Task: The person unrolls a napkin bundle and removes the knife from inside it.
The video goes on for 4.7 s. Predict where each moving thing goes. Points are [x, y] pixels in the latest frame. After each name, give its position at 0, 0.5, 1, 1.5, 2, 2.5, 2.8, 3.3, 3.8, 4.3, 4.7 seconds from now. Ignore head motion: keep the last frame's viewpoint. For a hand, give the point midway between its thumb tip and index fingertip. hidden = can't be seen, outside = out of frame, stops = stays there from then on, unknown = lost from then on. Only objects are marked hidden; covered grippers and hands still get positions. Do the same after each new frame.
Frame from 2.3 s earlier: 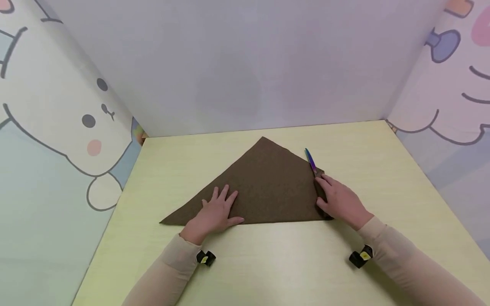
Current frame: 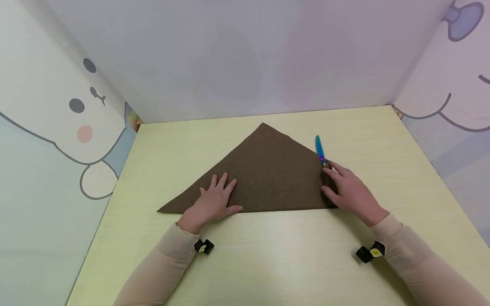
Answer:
iridescent table knife: [325, 162] [324, 162] [325, 162] [326, 162] [327, 161] [328, 162] [328, 163] [327, 163] [331, 162] [336, 162] [337, 163]
right hand: [328, 179] [326, 181] [330, 181] [337, 181] [341, 183] [335, 182] [331, 182] [335, 180] [342, 179] [347, 178] [350, 179]

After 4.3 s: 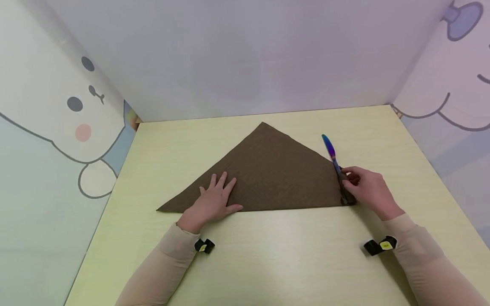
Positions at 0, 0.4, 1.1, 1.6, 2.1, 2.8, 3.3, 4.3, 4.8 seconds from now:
right hand: [346, 178] [349, 178] [344, 184] [345, 186] [347, 186] [350, 186] [345, 189] [354, 186] [353, 186]

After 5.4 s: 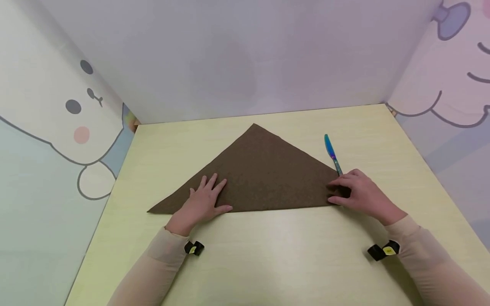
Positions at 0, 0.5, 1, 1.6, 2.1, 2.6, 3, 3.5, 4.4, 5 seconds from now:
right hand: [333, 196] [340, 197] [358, 193] [365, 195] [365, 195] [367, 195] [362, 184] [347, 180] stops

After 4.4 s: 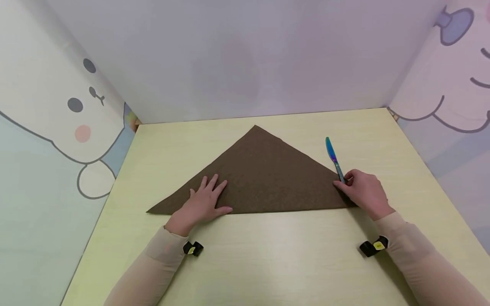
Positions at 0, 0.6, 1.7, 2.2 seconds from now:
iridescent table knife: [337, 165] [334, 164] [337, 147] hidden
right hand: [344, 184] [346, 181] [349, 159] unknown

